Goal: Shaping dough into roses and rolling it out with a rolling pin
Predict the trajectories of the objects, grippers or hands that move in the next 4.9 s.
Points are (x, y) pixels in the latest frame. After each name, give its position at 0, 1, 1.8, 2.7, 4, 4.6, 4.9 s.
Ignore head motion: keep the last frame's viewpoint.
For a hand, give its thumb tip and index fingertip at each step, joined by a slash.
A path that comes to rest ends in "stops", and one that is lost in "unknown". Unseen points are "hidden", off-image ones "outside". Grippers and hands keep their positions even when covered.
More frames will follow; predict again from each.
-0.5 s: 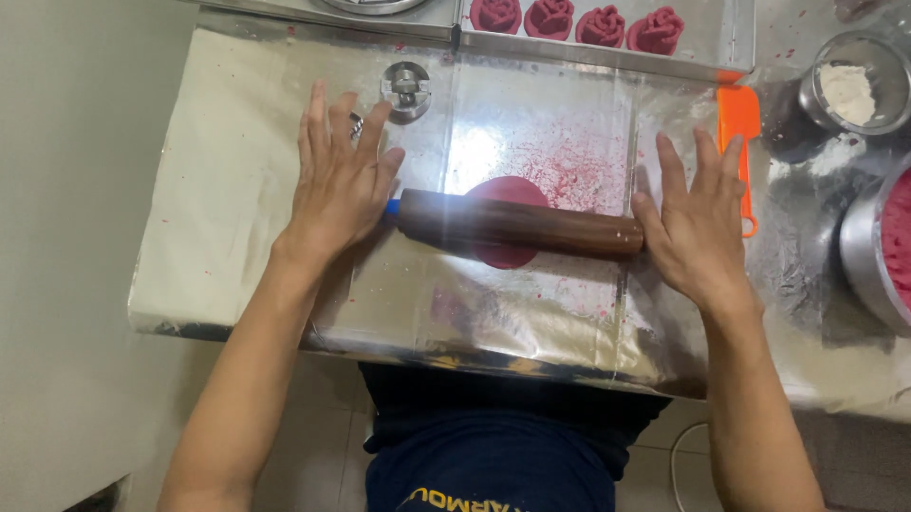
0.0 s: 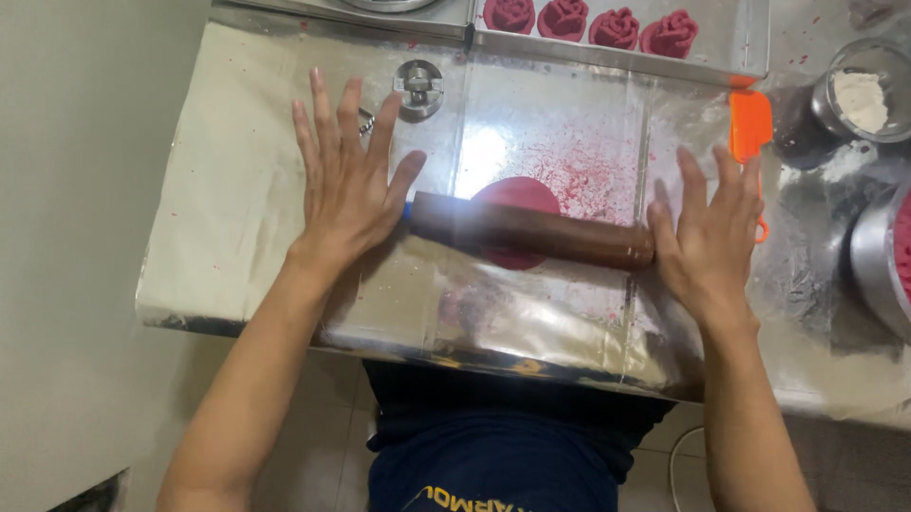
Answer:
brown wooden rolling pin: (531, 230) (532, 207) (532, 204) (527, 218) (528, 180) (521, 210) (518, 223)
left hand: (420, 153)/(399, 94) (421, 123)/(421, 65) (433, 106)/(416, 34) (418, 137)/(419, 67) (426, 88)/(426, 25) (403, 128)/(424, 55) (397, 143)/(417, 75)
right hand: (658, 205)/(682, 156) (651, 168)/(679, 120) (666, 159)/(687, 111) (652, 195)/(672, 143) (650, 156)/(667, 107) (646, 195)/(661, 149) (645, 208)/(657, 163)

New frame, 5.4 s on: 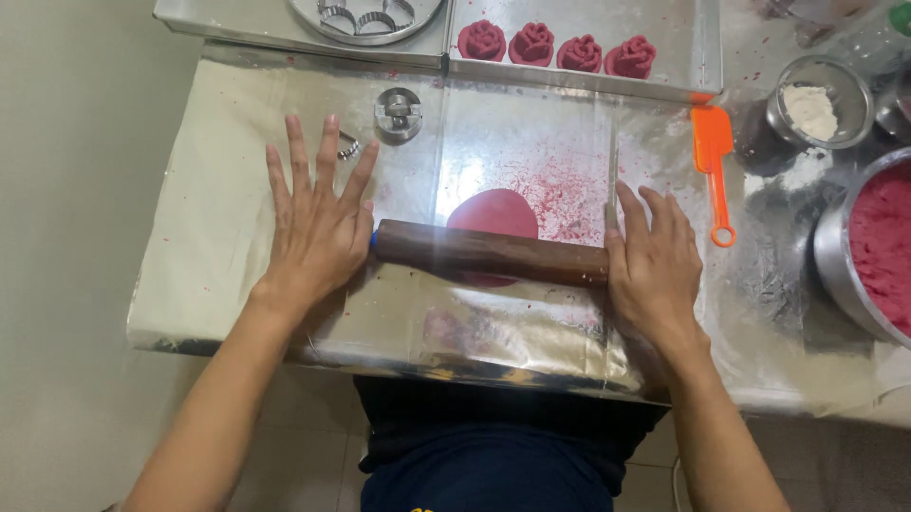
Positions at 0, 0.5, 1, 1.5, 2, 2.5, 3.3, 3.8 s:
brown wooden rolling pin: (492, 255) (495, 193) (499, 214) (502, 236) (505, 263) (506, 274) (505, 193) (500, 229)
left hand: (364, 206)/(378, 139) (358, 135)/(404, 65) (380, 185)/(382, 120) (383, 213)/(377, 151) (385, 243)/(377, 181) (383, 244)/(383, 186) (409, 107)/(414, 47) (394, 152)/(398, 92)
right hand: (616, 231)/(623, 189) (601, 139)/(605, 100) (596, 166)/(596, 113) (603, 189)/(601, 139) (619, 221)/(614, 175) (624, 243)/(621, 195) (617, 173)/(627, 121) (615, 213)/(621, 163)

